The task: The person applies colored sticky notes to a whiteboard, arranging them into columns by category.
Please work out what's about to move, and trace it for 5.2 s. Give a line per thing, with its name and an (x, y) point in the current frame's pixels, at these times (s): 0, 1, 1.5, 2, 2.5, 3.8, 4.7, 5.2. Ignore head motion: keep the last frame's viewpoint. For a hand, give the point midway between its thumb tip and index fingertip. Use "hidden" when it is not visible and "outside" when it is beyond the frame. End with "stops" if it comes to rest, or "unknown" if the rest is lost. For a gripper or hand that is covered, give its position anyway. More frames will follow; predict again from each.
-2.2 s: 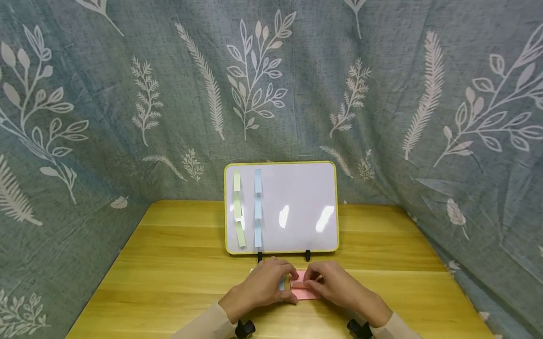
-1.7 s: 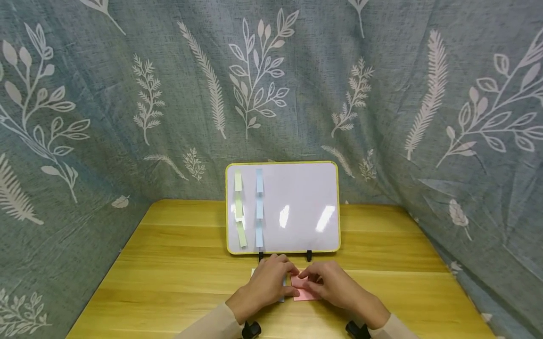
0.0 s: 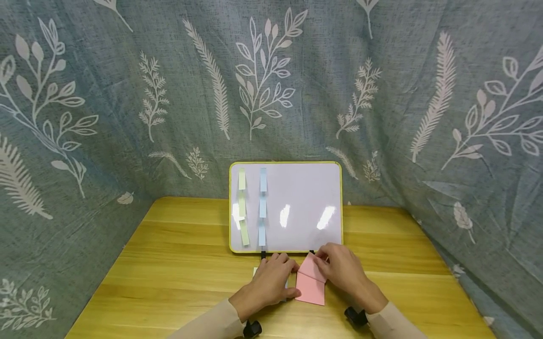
pink square sticky note: (311, 267) (328, 242) (327, 218) (319, 198) (309, 186) (293, 176) (292, 178) (292, 181)
left hand: (304, 278) (307, 280) (307, 281) (304, 254) (283, 191) (285, 166) stops
right hand: (319, 256) (337, 236) (337, 220) (329, 206) (316, 193) (299, 182) (298, 185) (295, 189)

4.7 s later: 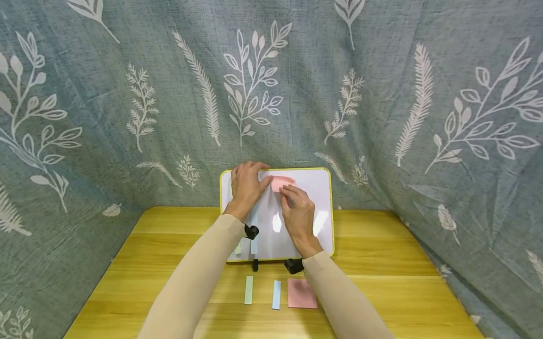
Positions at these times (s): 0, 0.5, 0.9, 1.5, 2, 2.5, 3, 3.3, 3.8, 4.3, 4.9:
left hand: (276, 172) (277, 171) (277, 171) (278, 172) (278, 172) (278, 175) (277, 179) (278, 191) (287, 221) (291, 250) (296, 278)
right hand: (288, 190) (285, 194) (280, 192) (278, 193) (284, 191) (300, 191) (307, 205) (306, 217) (306, 235) (309, 250) (306, 272)

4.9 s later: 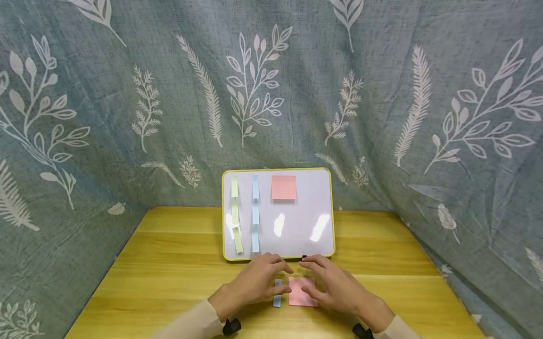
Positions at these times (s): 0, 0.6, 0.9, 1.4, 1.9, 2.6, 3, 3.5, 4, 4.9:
pink square sticky note: (302, 292) (302, 292) (302, 292) (298, 294) (299, 294) (296, 290) (296, 289) (299, 280) (303, 275) (307, 270)
left hand: (297, 277) (300, 291) (299, 292) (299, 291) (298, 290) (298, 289) (299, 288) (298, 286) stops
right hand: (307, 271) (303, 291) (303, 293) (303, 293) (303, 293) (305, 290) (303, 288) (309, 275) (313, 265) (318, 258)

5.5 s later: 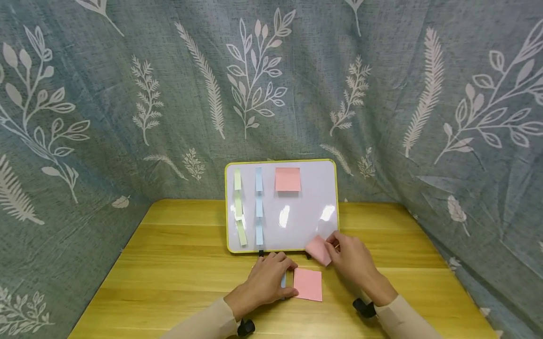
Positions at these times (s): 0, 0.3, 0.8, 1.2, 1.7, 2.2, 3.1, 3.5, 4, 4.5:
pink square sticky note: (319, 250) (323, 241) (317, 231) (311, 223) (308, 214) (298, 206) (289, 202) stops
left hand: (302, 277) (303, 277) (304, 278) (305, 278) (303, 269) (294, 241) (277, 203) (275, 197) (279, 186) (283, 181)
right hand: (330, 242) (332, 236) (326, 231) (322, 227) (317, 220) (306, 212) (295, 208) (293, 208) stops

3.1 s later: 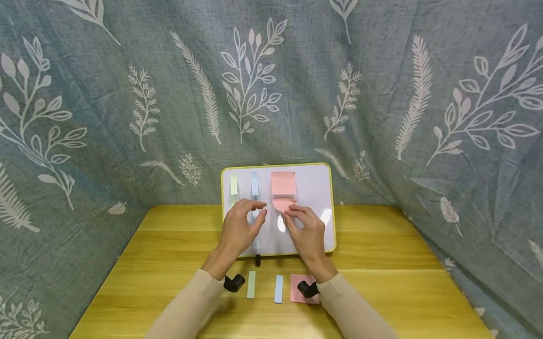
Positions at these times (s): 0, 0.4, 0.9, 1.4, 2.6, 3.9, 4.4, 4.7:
left hand: (272, 207) (270, 200) (274, 190) (278, 184) (277, 181) (276, 182) (276, 184) (277, 189)
right hand: (290, 211) (288, 211) (287, 213) (287, 215) (276, 221) (297, 216) (304, 218) (307, 223)

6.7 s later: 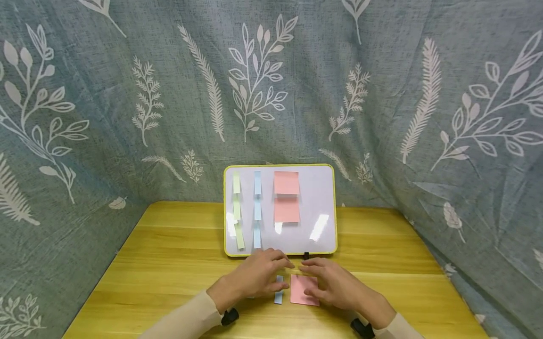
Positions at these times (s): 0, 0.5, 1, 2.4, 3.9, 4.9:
pink square sticky note: (304, 290) (304, 290) (304, 290) (299, 287) (297, 285) (309, 276)
left hand: (297, 272) (299, 284) (298, 288) (299, 287) (299, 286) (304, 280)
right hand: (308, 276) (307, 284) (305, 287) (307, 289) (305, 286) (319, 268)

